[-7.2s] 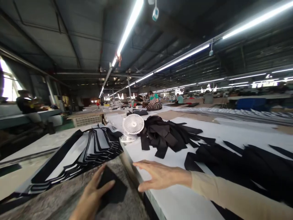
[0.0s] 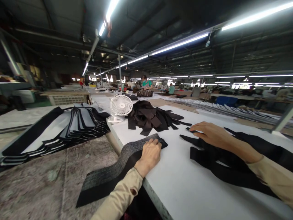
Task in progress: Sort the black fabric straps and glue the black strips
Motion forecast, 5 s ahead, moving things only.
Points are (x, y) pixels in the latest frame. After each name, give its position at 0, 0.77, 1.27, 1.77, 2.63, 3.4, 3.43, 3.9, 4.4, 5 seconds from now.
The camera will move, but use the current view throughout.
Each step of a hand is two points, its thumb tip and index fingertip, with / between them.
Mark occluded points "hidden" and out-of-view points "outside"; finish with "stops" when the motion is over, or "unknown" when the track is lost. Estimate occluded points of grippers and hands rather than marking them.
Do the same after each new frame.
black fabric strip with grey backing: (126, 167) (109, 154) (118, 167) (131, 185) (165, 177) (171, 175) (171, 175) (168, 176) (162, 175) (161, 178)
large pile of black fabric straps: (238, 156) (286, 170) stops
left hand: (159, 149)/(161, 152) (91, 131)/(94, 128) unknown
right hand: (195, 132)/(190, 132) (163, 150)/(155, 149) (162, 150)/(156, 148) (164, 141)/(159, 149) unknown

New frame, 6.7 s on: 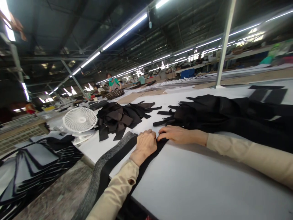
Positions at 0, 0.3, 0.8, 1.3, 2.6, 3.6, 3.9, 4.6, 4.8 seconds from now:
left hand: (154, 138)/(156, 139) (152, 137)/(154, 138) (153, 143)/(155, 141) (151, 144)/(155, 143) (144, 150)/(149, 152) (150, 144)/(150, 140) (143, 153)/(146, 150) (141, 155)/(147, 149) (137, 145)/(139, 151)

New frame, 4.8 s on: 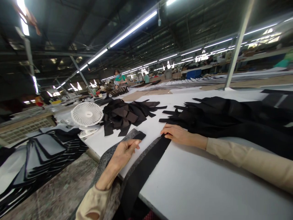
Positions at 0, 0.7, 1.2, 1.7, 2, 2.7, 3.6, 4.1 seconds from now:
black fabric strip with grey backing: (143, 169) (149, 169) (150, 163) (152, 158) (156, 150) (156, 150) (156, 152) (155, 145)
left hand: (143, 141)/(144, 148) (152, 149)/(157, 149) (156, 140)/(158, 139) (145, 152)/(151, 153) (149, 146)/(154, 149) (143, 156)/(149, 156) (142, 160)/(148, 160) (139, 157)/(140, 155)
right hand: (166, 135)/(162, 135) (172, 139)/(157, 145) (164, 138)/(157, 139) (171, 141)/(154, 145) (166, 135)/(155, 136) (168, 143)/(153, 148) (164, 146)/(150, 150) (157, 150)/(147, 151)

